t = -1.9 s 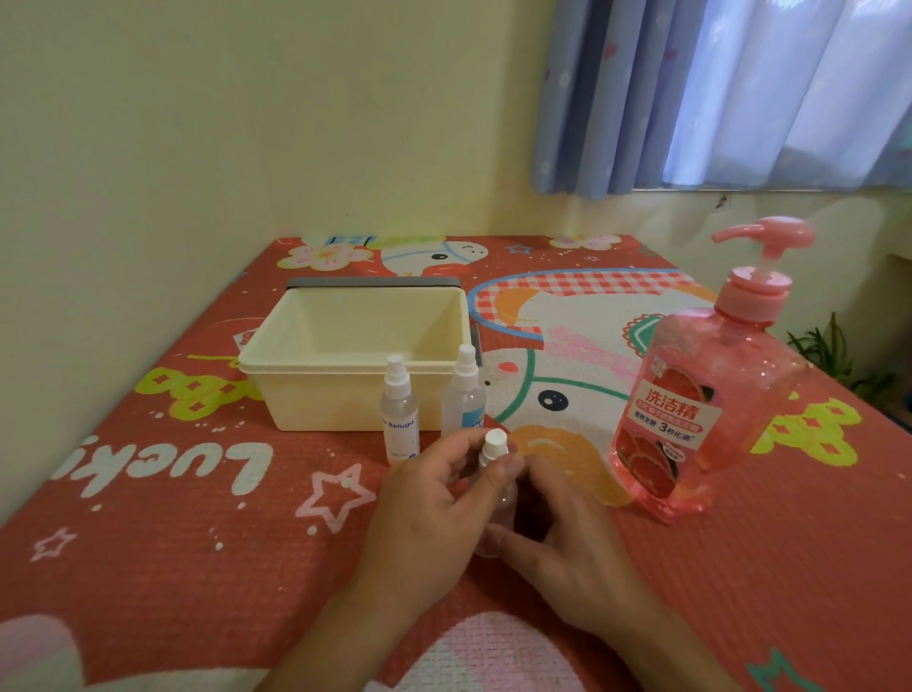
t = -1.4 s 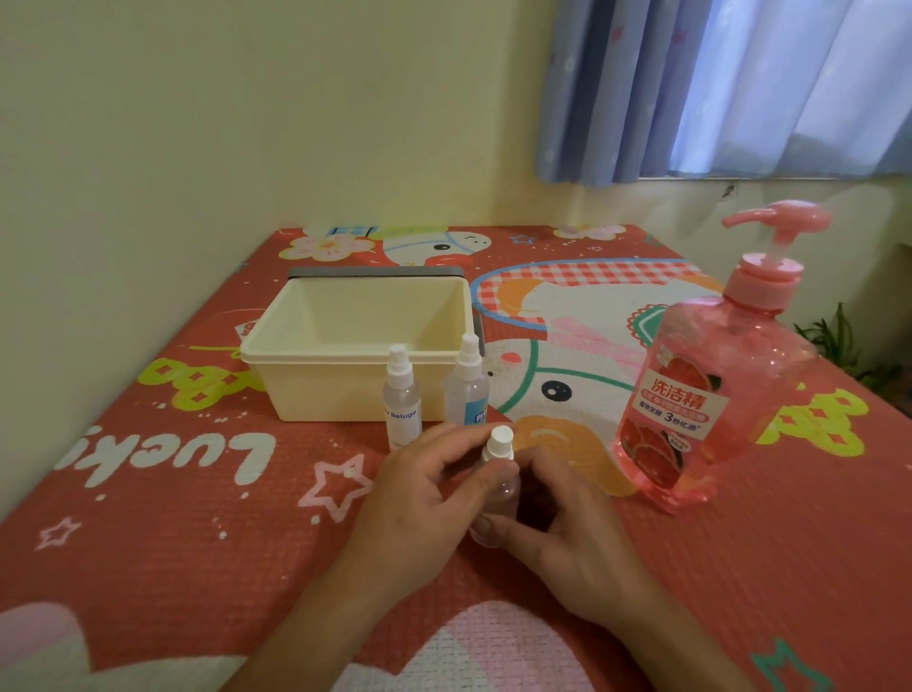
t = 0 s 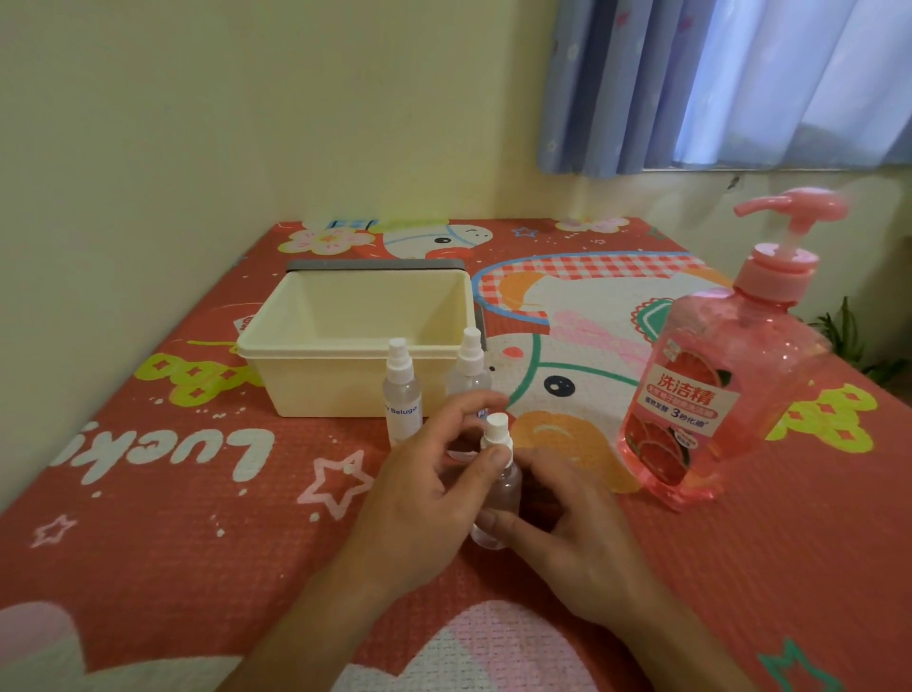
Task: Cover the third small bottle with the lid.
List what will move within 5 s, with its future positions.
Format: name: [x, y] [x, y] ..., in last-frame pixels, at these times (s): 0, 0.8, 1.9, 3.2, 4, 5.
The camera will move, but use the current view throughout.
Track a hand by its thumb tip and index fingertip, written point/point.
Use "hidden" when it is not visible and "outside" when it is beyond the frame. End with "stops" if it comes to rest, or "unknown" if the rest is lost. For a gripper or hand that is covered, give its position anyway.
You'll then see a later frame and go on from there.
white spray cap: [497, 431] [488, 421] [495, 437] [499, 450] stops
left hand: [503, 447]/[518, 410] [499, 428]/[511, 423] [515, 455]/[515, 418] [516, 533]/[517, 448] [509, 533]/[517, 467] [504, 536]/[513, 469]
right hand: [475, 510]/[477, 456] [478, 515]/[478, 465] [475, 521]/[484, 492] [492, 461]/[479, 443] [498, 457]/[479, 448] [493, 468]/[487, 463]

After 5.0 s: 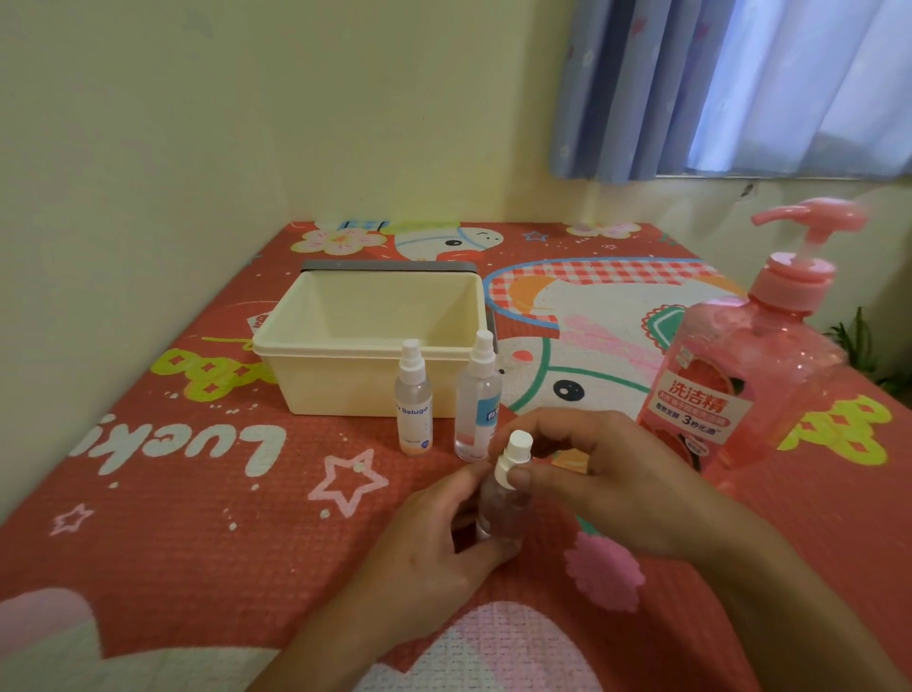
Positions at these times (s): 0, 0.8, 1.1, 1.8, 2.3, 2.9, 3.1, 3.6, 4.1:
small clear spray bottle: [502, 507] [504, 510] [503, 509] [504, 504] [500, 502] [497, 501] [498, 500] [496, 499] [387, 359]
white spray cap: [516, 452] [512, 454] [516, 451] [515, 449] [510, 445] [510, 446] [510, 447] [506, 450] [350, 307]
left hand: [513, 539]/[523, 473] [524, 531]/[528, 460] [543, 533]/[528, 453] [540, 530]/[521, 457] [523, 522]/[521, 456] [532, 528]/[518, 461] [530, 518]/[515, 460] [515, 519]/[515, 457] [439, 403]/[410, 323]
right hand: [503, 471]/[499, 465] [497, 484]/[503, 459] [493, 474]/[509, 452] [493, 471]/[517, 460] [482, 472]/[515, 465] [477, 468]/[518, 465] [475, 468]/[513, 465] [477, 477]/[503, 464] [562, 377]/[549, 383]

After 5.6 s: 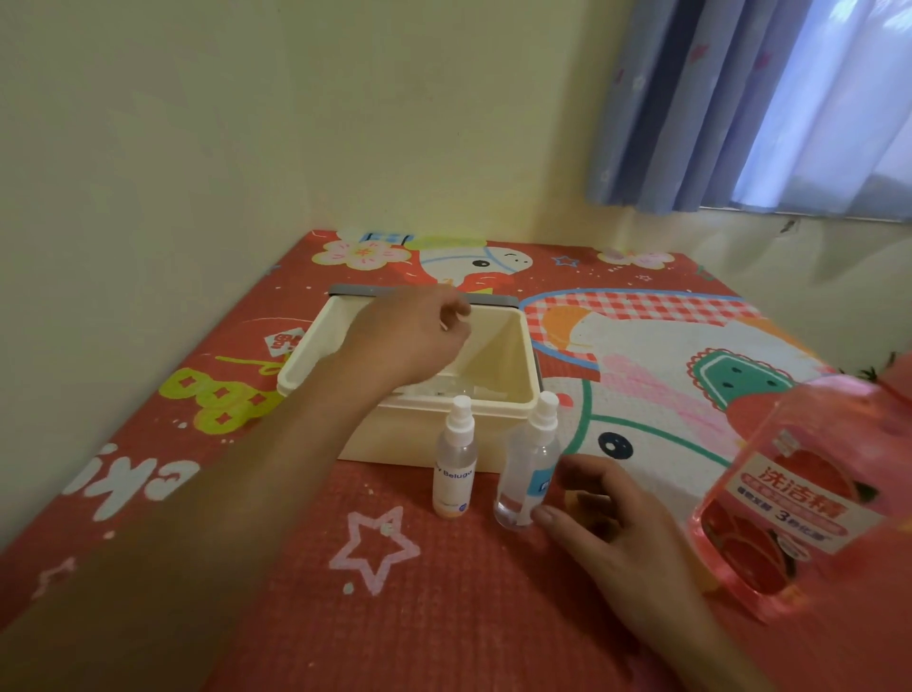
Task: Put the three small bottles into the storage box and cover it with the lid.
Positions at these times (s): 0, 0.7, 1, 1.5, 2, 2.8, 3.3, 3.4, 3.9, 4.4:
small spray bottle with blue label: [529, 468] [524, 467] [535, 434] [450, 318] [400, 381] hidden hidden hidden hidden hidden
small spray bottle with white label: [455, 464] [455, 457] [455, 454] [447, 463] [444, 463] [450, 464] [442, 440] [436, 413] [468, 330] [461, 371]
left hand: [467, 319]/[471, 310] [479, 474]/[460, 414] [477, 483]/[457, 423] [464, 482]/[451, 429] [460, 480]/[450, 427] [463, 489]/[456, 436] [449, 460]/[447, 403] [445, 435]/[444, 373] [467, 350]/[484, 312] [449, 381]/[467, 363]
right hand: [541, 521]/[547, 463] [513, 499]/[521, 466] [526, 466]/[529, 427] [446, 343]/[448, 306] [418, 389]/[414, 373] [424, 398]/[416, 386] [564, 366]/[547, 350] [586, 383]/[569, 367] [597, 411]/[577, 398] [598, 408]/[575, 397]

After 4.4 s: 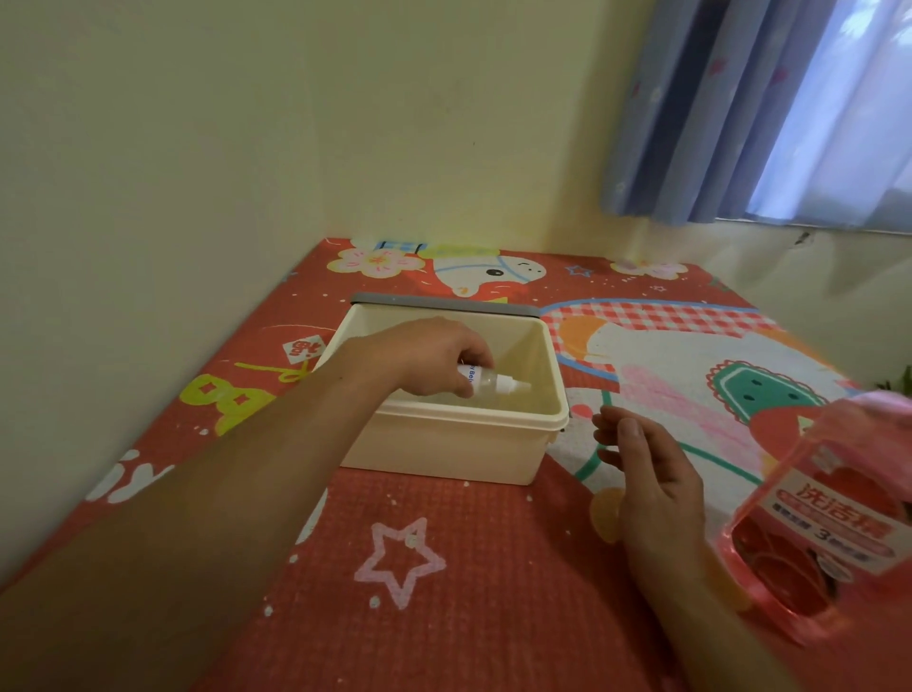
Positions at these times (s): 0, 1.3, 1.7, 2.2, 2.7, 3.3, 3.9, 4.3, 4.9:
small spray bottle with white label: [483, 381] [462, 395] [462, 395] [462, 395] [462, 395] [462, 395] hidden hidden hidden
gray box lid: [446, 304] [446, 304] [446, 304] [440, 304] [440, 304] [441, 307] [439, 343] [439, 352] [441, 355]
left hand: [472, 391]/[490, 373] [476, 358]/[488, 345] [384, 266]/[380, 238] [376, 291]/[362, 276] [359, 293]/[361, 280] [351, 328]/[350, 302] [358, 416]/[343, 356] [362, 409]/[331, 371] [317, 357]/[324, 358]
right hand: [627, 421]/[604, 409] [622, 421]/[600, 410] [583, 322]/[593, 299] [509, 301]/[524, 286] [526, 308]/[525, 288] [535, 349]/[531, 319] [515, 430]/[538, 372] [533, 435]/[543, 389] [574, 362]/[563, 349]

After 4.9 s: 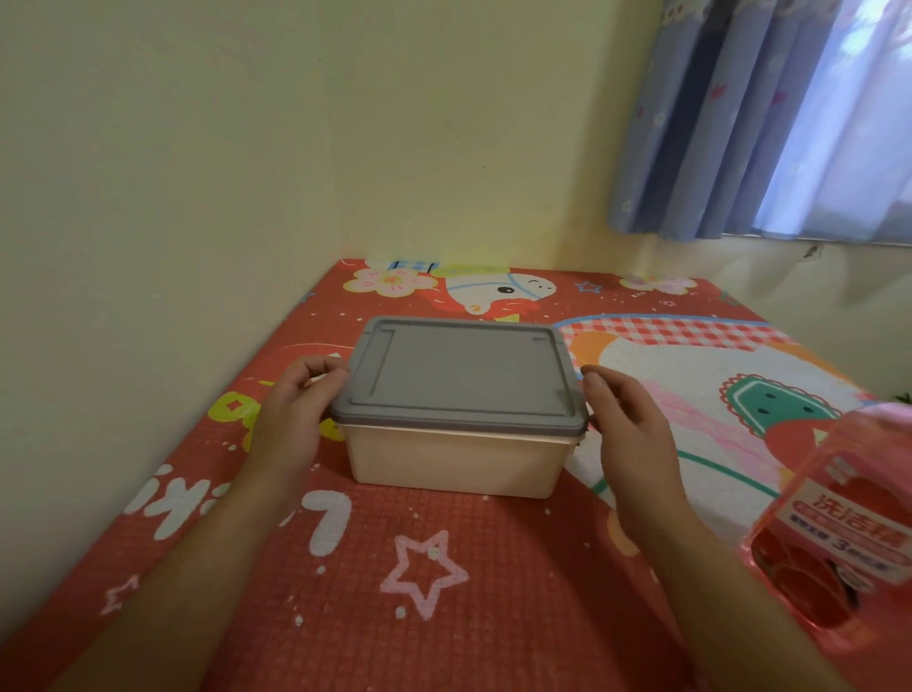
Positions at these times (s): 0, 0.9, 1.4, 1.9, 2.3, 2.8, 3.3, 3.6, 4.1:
cream storage box: [457, 445] [457, 445] [457, 445] [457, 445] [457, 445] [457, 445] [460, 447] [456, 446] [389, 442]
gray box lid: [460, 371] [461, 377] [459, 375] [460, 375] [459, 374] [458, 376] [464, 375] [457, 375] [389, 369]
left hand: [342, 374]/[349, 375] [366, 357]/[368, 355] [345, 361]/[387, 370] [358, 380]/[359, 347] [360, 386]/[351, 342] [359, 388]/[358, 342] [350, 382]/[353, 372] [308, 407]/[323, 419] [250, 405]/[274, 430]
right hand: [589, 377]/[577, 365] [574, 373]/[567, 361] [580, 377]/[547, 377] [565, 395]/[582, 362] [560, 401]/[582, 361] [555, 401]/[573, 354] [521, 474]/[546, 395] [522, 465]/[543, 403] [457, 461]/[483, 389]

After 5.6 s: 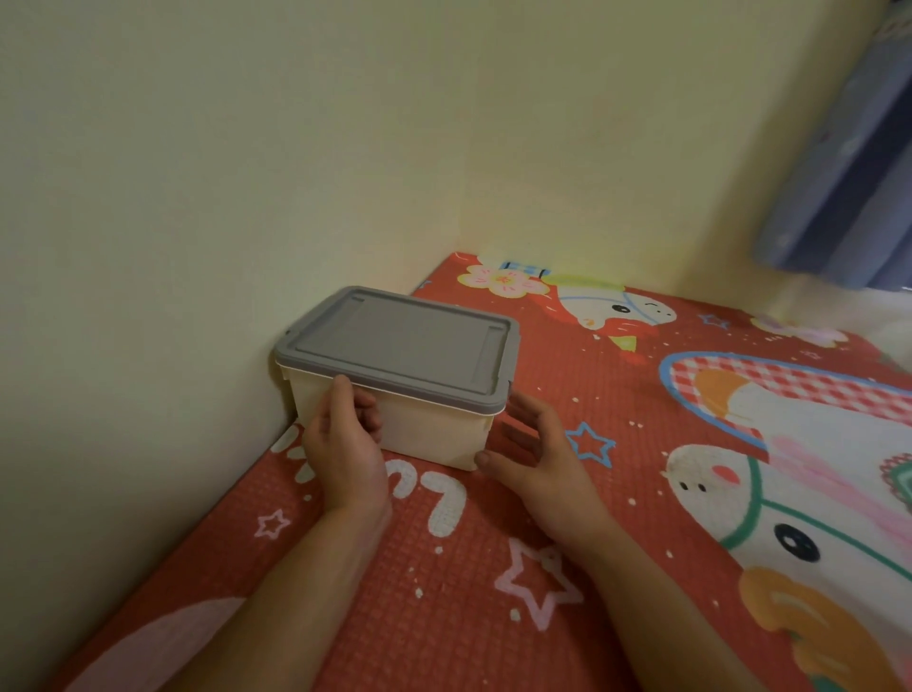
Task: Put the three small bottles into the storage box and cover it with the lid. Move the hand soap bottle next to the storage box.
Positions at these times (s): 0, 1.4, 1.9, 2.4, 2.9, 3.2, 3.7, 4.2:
cream storage box: [395, 415] [381, 401] stops
pink pump soap bottle: outside outside outside outside [719, 464] [642, 427] [569, 387] [543, 373]
left hand: [346, 379]/[370, 403] outside outside [864, 596]/[889, 578] [678, 501]/[698, 476] [598, 474]/[621, 452] [528, 446]/[555, 451] [530, 445]/[555, 453]
right hand: [476, 457]/[504, 393] outside outside outside [745, 569]/[762, 536] [652, 517]/[675, 493] [570, 463]/[594, 440] [545, 452]/[564, 429]

